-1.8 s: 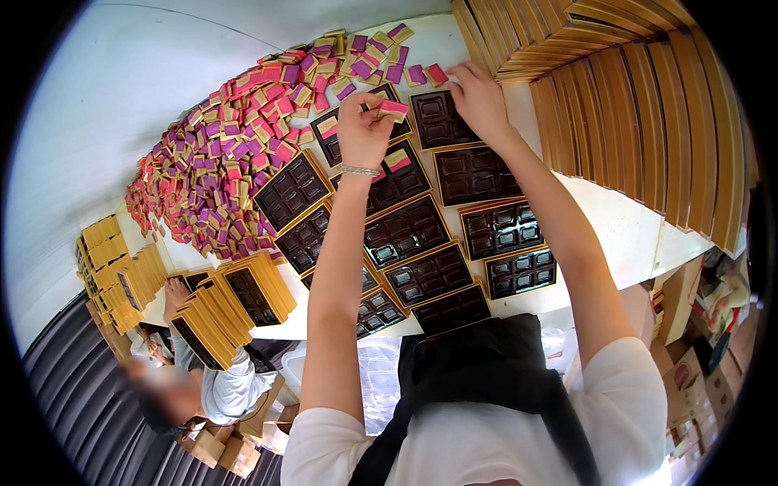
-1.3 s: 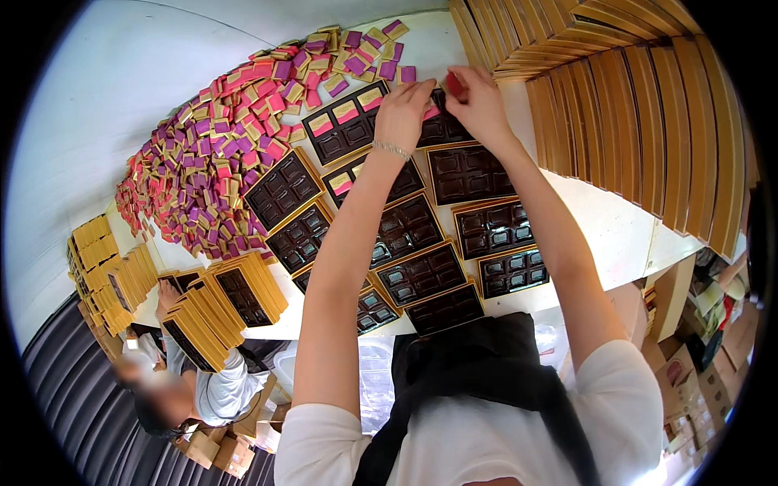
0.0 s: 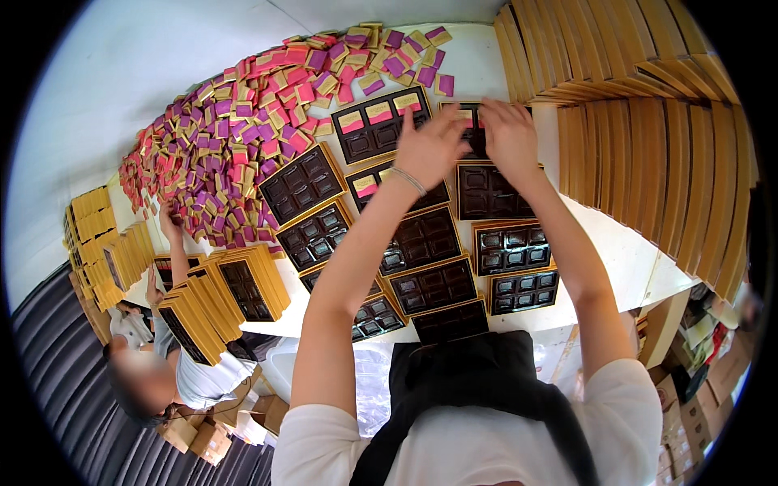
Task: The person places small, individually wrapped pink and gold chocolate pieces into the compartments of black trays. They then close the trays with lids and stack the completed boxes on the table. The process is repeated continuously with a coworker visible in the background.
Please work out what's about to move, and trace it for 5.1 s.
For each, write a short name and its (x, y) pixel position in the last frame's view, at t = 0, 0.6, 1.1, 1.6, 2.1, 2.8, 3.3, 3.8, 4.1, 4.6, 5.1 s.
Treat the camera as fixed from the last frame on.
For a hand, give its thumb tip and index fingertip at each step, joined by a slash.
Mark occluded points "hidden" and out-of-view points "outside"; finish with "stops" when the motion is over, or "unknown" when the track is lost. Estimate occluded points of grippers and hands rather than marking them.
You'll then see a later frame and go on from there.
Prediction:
purple and gold wrapped chocolate: hidden (413, 51) (524, 162) (504, 167) (476, 146) (466, 145) stops
pink and gold wrapped chocolate: hidden hidden hidden (521, 164) (517, 144) (512, 117) (520, 119) stops
purple and gold wrapped chocolate: hidden hidden hidden hidden hidden hidden hidden hidden (447, 64) (493, 143) (495, 143)
purple and gold wrapped chocolate: (445, 85) (445, 85) (445, 85) (445, 85) (445, 85) (445, 85) (445, 85) (472, 89) (488, 93) (532, 144) (526, 146)
left hand: (456, 140)/(454, 112) (369, 64)/(365, 48) (469, 181)/(471, 172) (492, 168)/(493, 156) (464, 146)/(459, 133) (466, 178)/(477, 158) (480, 190)/(474, 156) (428, 61)/(408, 50) (446, 73)/(439, 64) (486, 147)/(486, 137) (489, 172)/(489, 143)
right hand: (483, 120)/(481, 103) (416, 61)/(414, 45) (523, 163)/(520, 146) (505, 171)/(502, 156) (509, 124)/(503, 106) (517, 148)/(510, 120) (504, 140)/(507, 120) (445, 78)/(452, 67) (479, 97)/(477, 81) (534, 153)/(529, 141) (522, 162)/(515, 145)

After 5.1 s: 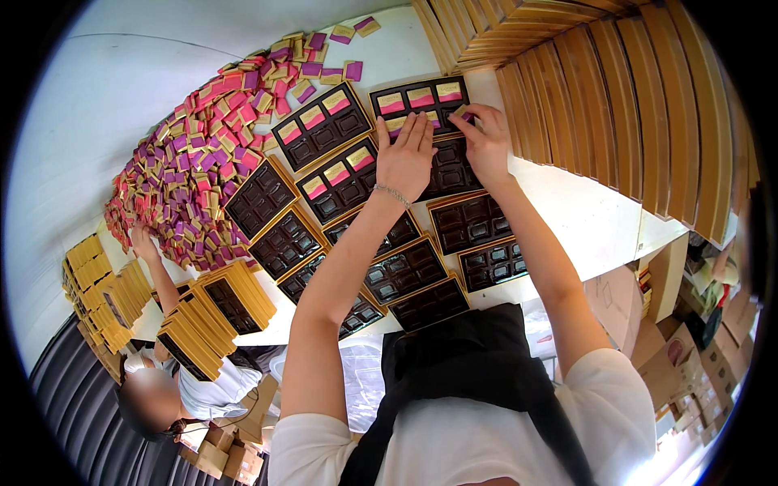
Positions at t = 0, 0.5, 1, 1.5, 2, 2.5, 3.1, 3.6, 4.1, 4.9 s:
purple and gold wrapped chocolate: hidden hidden hidden hidden (427, 141) (430, 184) stops
purple and gold wrapped chocolate: hidden hidden hidden (374, 50) (472, 134) (461, 179) (447, 180) (454, 182) stops
pink and gold wrapped chocolate: hidden hidden hidden hidden hidden hidden hidden hidden (351, 52) (442, 157)
purple and gold wrapped chocolate: hidden hidden hidden hidden (348, 71) (348, 71) (348, 71) (348, 71) (375, 56) (478, 167)
left hand: (434, 151)/(428, 122) (447, 173)/(431, 124) (402, 114)/(403, 97) (352, 45)/(343, 35) (424, 138)/(426, 130) (430, 181)/(430, 173) (427, 216)/(432, 188) (296, 77)/(299, 69) (351, 58)/(343, 43) (443, 170)/(436, 147)
right hand: (467, 134)/(454, 118) (440, 151)/(450, 116) (377, 44)/(368, 27) (380, 51)/(370, 38) (468, 130)/(474, 125) (462, 171)/(467, 166) (445, 210)/(450, 179) (360, 73)/(346, 67) (381, 52)/(372, 42) (481, 182)/(483, 163)

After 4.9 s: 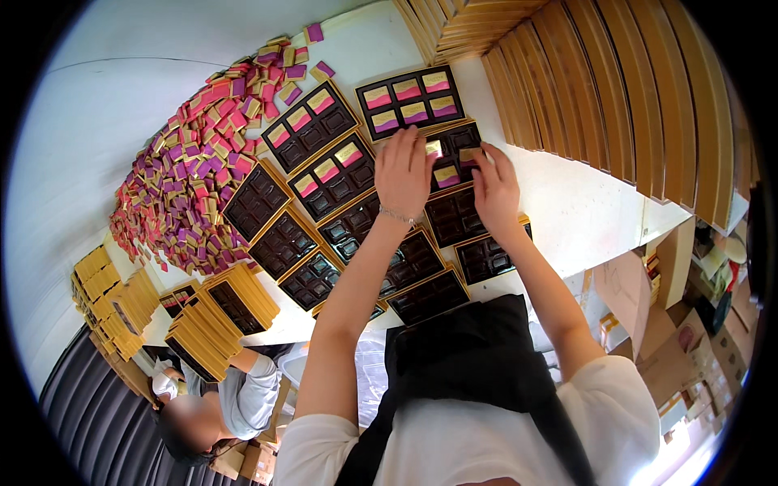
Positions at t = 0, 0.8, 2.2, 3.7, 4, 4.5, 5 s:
pink and gold wrapped chocolate: hidden hidden (313, 53) (468, 135) (467, 139) hidden hidden
left hand: (434, 162)/(426, 139) (441, 187)/(439, 153) (292, 85)/(296, 66) (334, 121)/(325, 112) (332, 130)/(322, 126) (371, 144)/(344, 115) (338, 67)/(318, 59)

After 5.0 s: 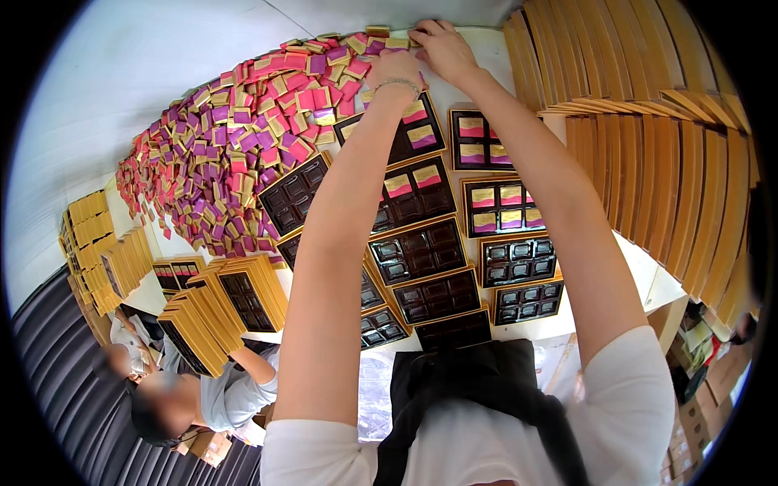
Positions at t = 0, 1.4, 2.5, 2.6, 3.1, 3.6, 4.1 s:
pink and gold wrapped chocolate: hidden hidden hidden hidden (346, 78) (403, 213) (415, 243)
pink and gold wrapped chocolate: hidden hidden hidden hidden hidden (443, 194) (442, 229)
left hand: (420, 78)/(400, 64) (389, 180)/(367, 153) (369, 83)/(359, 66) (374, 76)/(365, 58) (341, 78)/(336, 75) (404, 211)/(400, 199) (418, 239)/(408, 230)
right hand: (420, 49)/(412, 34) (400, 179)/(395, 147) (392, 118)/(386, 101) (383, 85)/(382, 71) (369, 73)/(376, 60) (445, 188)/(441, 182) (447, 223)/(442, 218)

